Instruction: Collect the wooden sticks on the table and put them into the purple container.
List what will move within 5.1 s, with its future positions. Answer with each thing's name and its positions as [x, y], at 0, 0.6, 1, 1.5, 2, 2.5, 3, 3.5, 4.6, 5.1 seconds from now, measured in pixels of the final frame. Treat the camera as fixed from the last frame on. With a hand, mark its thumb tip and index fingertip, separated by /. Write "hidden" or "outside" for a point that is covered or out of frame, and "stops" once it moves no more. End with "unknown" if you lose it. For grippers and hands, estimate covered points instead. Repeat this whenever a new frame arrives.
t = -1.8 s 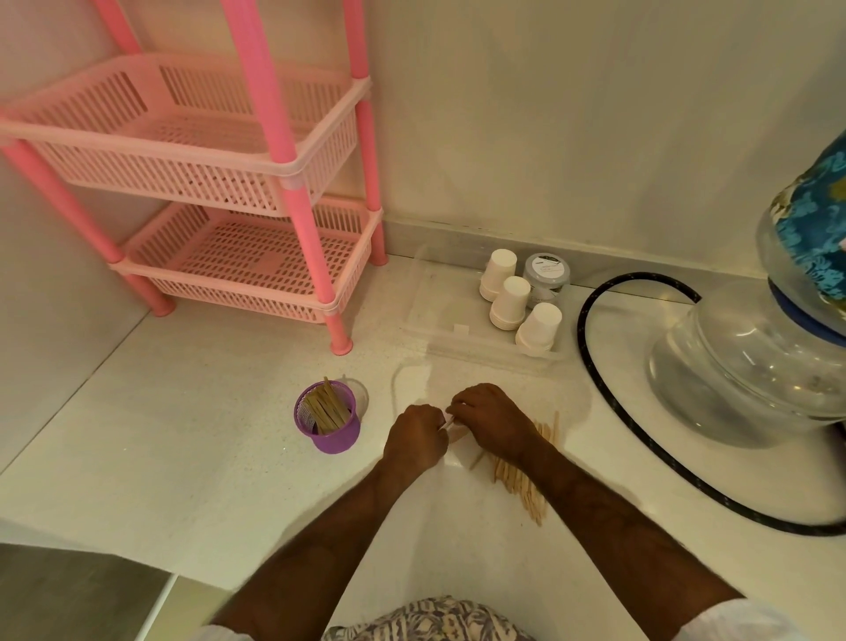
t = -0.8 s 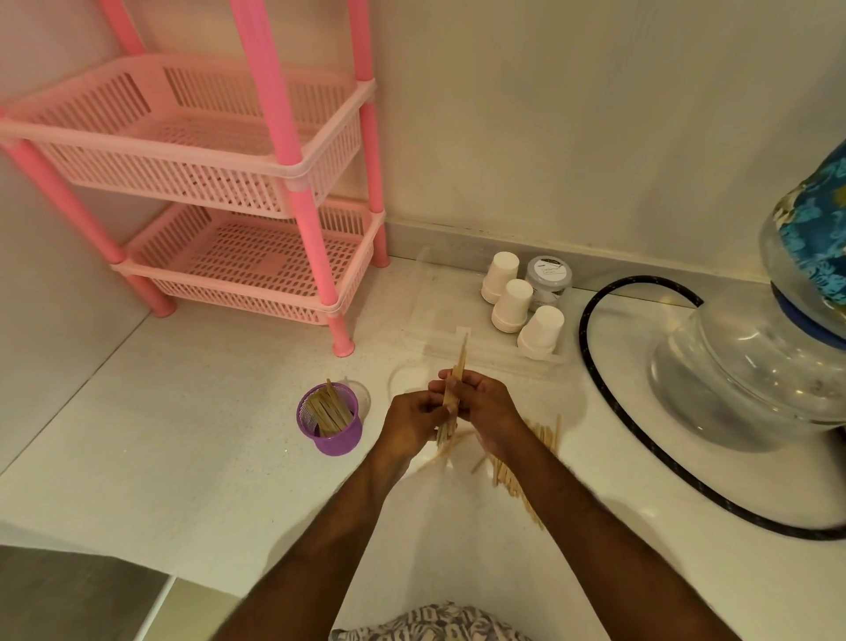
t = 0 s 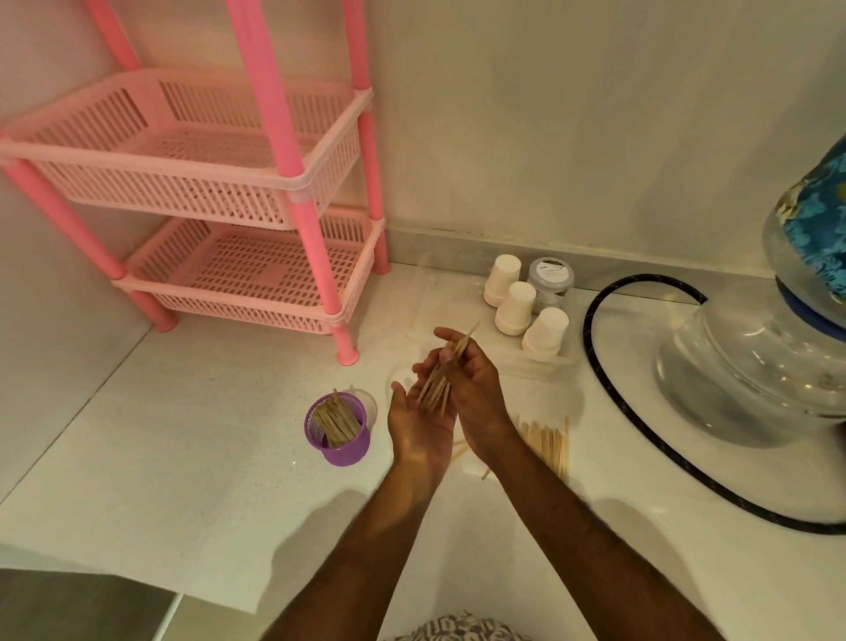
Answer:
bunch of wooden sticks: [443, 375] [451, 364] [454, 364] [452, 366] [452, 372] [433, 356] [384, 356] [351, 377] hidden hidden
left hand: [401, 381]/[440, 366] [438, 384]/[456, 377] [407, 381]/[456, 368] [418, 379]/[460, 367] [444, 390]/[443, 379] [417, 395]/[417, 380] [374, 392]/[369, 379] [373, 422]/[327, 394] [350, 404]/[317, 382] [418, 386]/[390, 350]
right hand: [444, 350]/[434, 335] [466, 327]/[436, 350] [466, 326]/[440, 362] [474, 328]/[435, 351] [478, 317]/[451, 336] [449, 320]/[421, 334] [389, 333]/[385, 330] [354, 357]/[347, 357] [360, 396]/[364, 373] [421, 411]/[442, 372]

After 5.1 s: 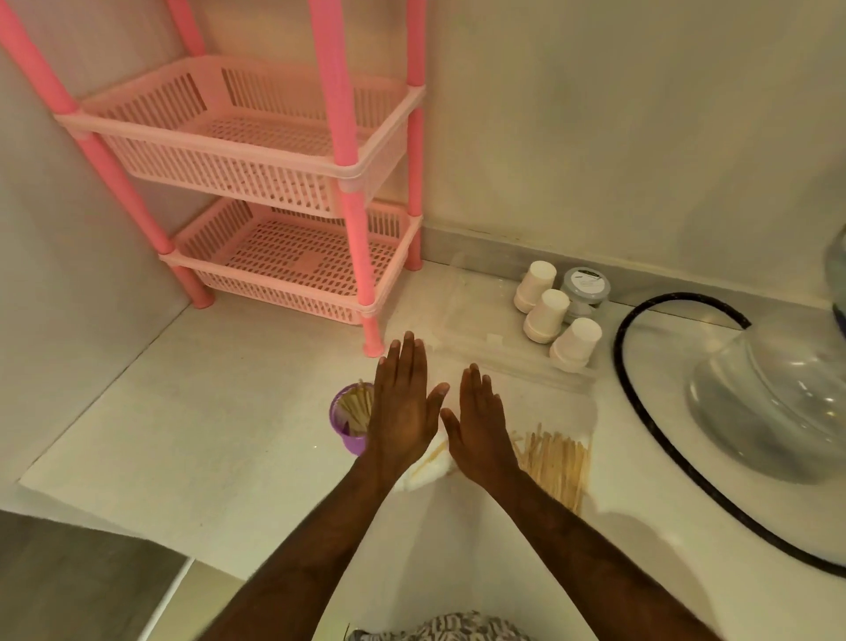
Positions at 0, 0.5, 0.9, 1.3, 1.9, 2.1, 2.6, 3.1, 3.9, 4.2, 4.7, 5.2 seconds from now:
bunch of wooden sticks: [555, 465] [555, 465] [555, 465] [561, 471] [556, 457] [553, 460] [552, 462] [549, 459] [535, 412] [536, 410] [520, 374] [505, 371]
left hand: [446, 383]/[420, 345] [509, 426]/[495, 382] [542, 459]/[530, 415] [571, 500]/[541, 466] [551, 482]/[548, 461] [558, 489]/[544, 463] [543, 474]/[544, 464] [533, 464]/[538, 466] [534, 430]/[533, 432] [538, 426]/[536, 425] [464, 374]/[501, 384] [463, 378]/[501, 367]
right hand: [446, 408]/[469, 372] [529, 451]/[556, 417] [570, 466]/[588, 430] [582, 485]/[563, 446] [569, 471]/[548, 449] [564, 466]/[546, 450] [565, 466]/[545, 451] [569, 461]/[547, 448] [549, 409]/[535, 405] [544, 393]/[524, 388] [526, 356]/[513, 354] [504, 350]/[488, 339]

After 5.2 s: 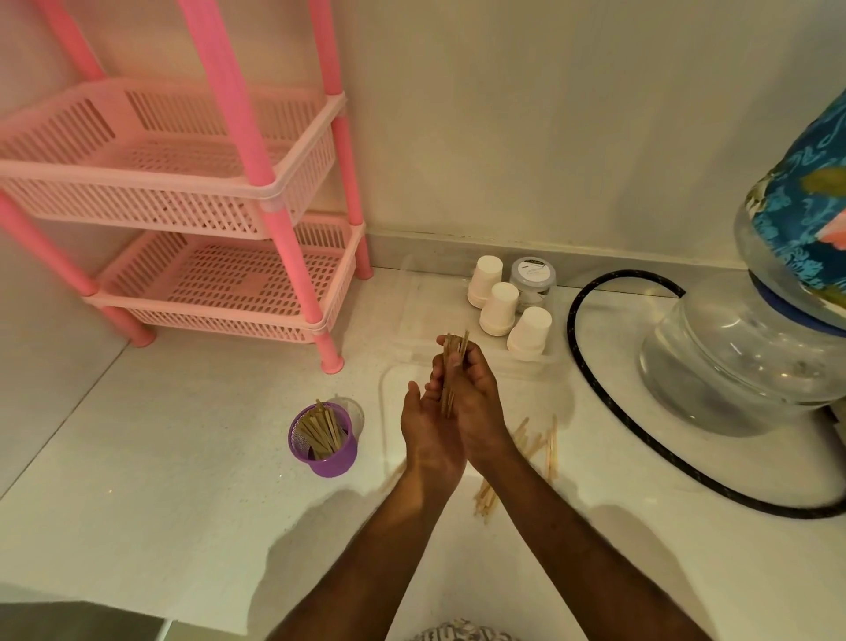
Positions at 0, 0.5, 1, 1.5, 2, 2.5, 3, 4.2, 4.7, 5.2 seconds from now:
bunch of wooden sticks: [452, 374] [452, 386] [446, 382] [405, 372] [368, 374] [322, 416] [312, 436] hidden hidden hidden
left hand: [417, 384]/[454, 368] [420, 384]/[459, 368] [429, 387]/[441, 381] [399, 405]/[394, 388] [371, 414]/[327, 389] [358, 437]/[308, 407] [348, 440]/[318, 413] [364, 403]/[331, 374] [442, 428]/[419, 383] [491, 462]/[474, 408]
right hand: [451, 352]/[435, 343] [455, 344]/[434, 345] [451, 344]/[436, 354] [407, 342]/[391, 347] [366, 350]/[362, 359] [319, 397]/[321, 401] [310, 415]/[314, 393] [366, 402]/[379, 364] [460, 423]/[473, 385] [522, 457]/[523, 412]

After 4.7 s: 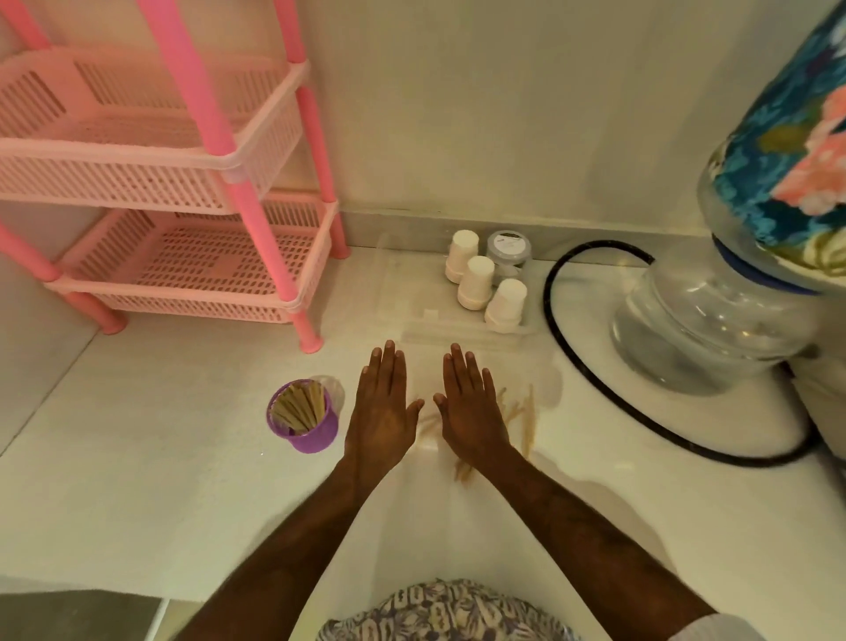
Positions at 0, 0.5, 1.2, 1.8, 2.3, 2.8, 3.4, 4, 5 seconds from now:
bunch of wooden sticks: [468, 467] [468, 467] [491, 435] [486, 435] [484, 434] [480, 434] [483, 436] [479, 435] [461, 393]
left hand: [420, 400]/[397, 357] [471, 430]/[453, 380] [495, 459]/[475, 432] [476, 454]/[472, 443] [472, 447]/[472, 436] [467, 443]/[466, 443] [467, 442]/[469, 443] [466, 445]/[470, 442] [465, 404]/[465, 404]
right hand: [439, 394]/[451, 357] [500, 425]/[501, 382] [502, 435]/[480, 408] [506, 432]/[483, 405] [497, 440]/[481, 433] [500, 439]/[480, 437] [498, 441]/[483, 438] [498, 433]/[478, 433] [459, 374]/[449, 371]

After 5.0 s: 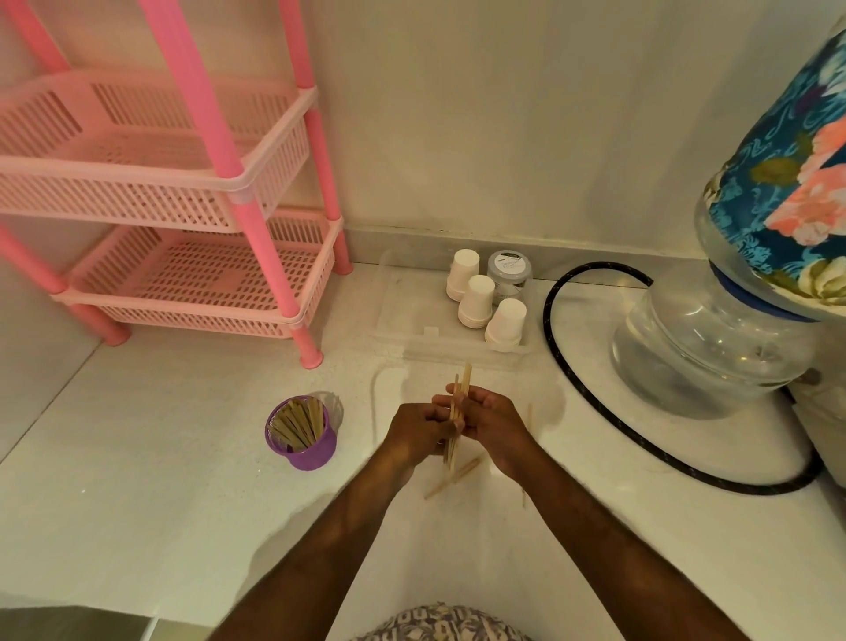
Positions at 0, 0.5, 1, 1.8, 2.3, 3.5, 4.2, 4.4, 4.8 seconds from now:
bunch of wooden sticks: [457, 415] [443, 382] [416, 375] [398, 374] [334, 396] [299, 425] [309, 420] [309, 420] hidden
left hand: [463, 423]/[462, 423] [404, 380]/[433, 389] [359, 382]/[409, 373] [376, 349]/[380, 339] [323, 372]/[333, 365] [286, 409]/[295, 405] [298, 415]/[297, 383] [299, 413]/[297, 378] [322, 386]/[312, 348]
right hand: [457, 393]/[447, 390] [445, 358]/[435, 356] [413, 357]/[404, 344] [391, 366]/[380, 360] [326, 387]/[321, 397] [295, 458]/[309, 403] [295, 459]/[312, 403] [294, 458]/[314, 401] [316, 445]/[343, 379]

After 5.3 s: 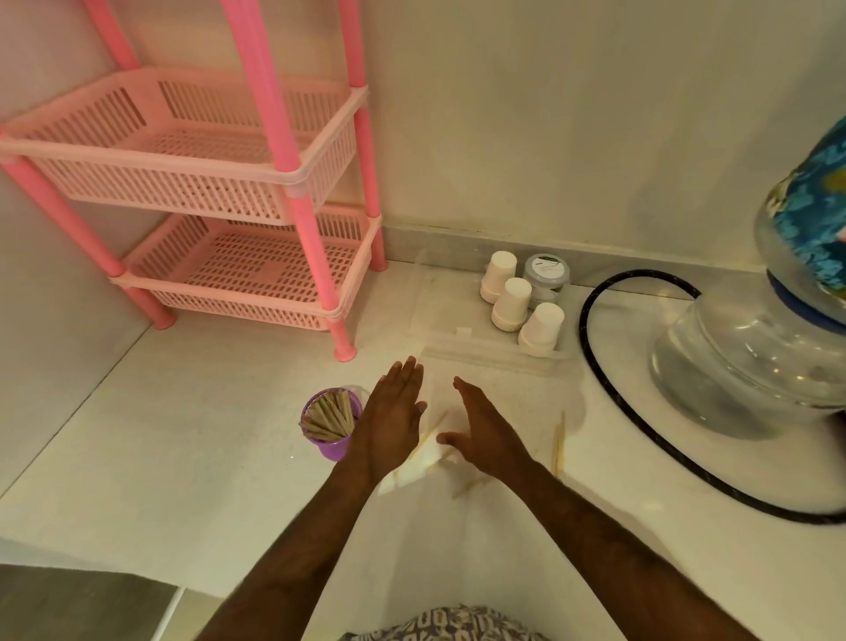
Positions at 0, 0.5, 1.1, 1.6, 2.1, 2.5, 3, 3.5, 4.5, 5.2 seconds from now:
bunch of wooden sticks: [468, 435] [468, 435] [473, 435] [469, 437] [454, 443] [449, 458] [452, 453] [450, 453] [448, 456] [451, 462]
left hand: [423, 402]/[419, 365] [439, 463]/[404, 422] [479, 468]/[442, 426] [479, 468]/[454, 424] [472, 478]/[436, 448] [461, 491]/[436, 438] [434, 497]/[434, 447] [446, 487]/[434, 456] [437, 459]/[437, 449] [439, 463]/[436, 462]
right hand: [439, 431]/[458, 380] [507, 447]/[518, 414] [490, 445]/[516, 423] [497, 426]/[502, 412] [485, 447]/[456, 411] [468, 439]/[451, 414] [470, 445]/[466, 411] [464, 448]/[460, 412] [470, 446]/[459, 445] [480, 456]/[468, 452]

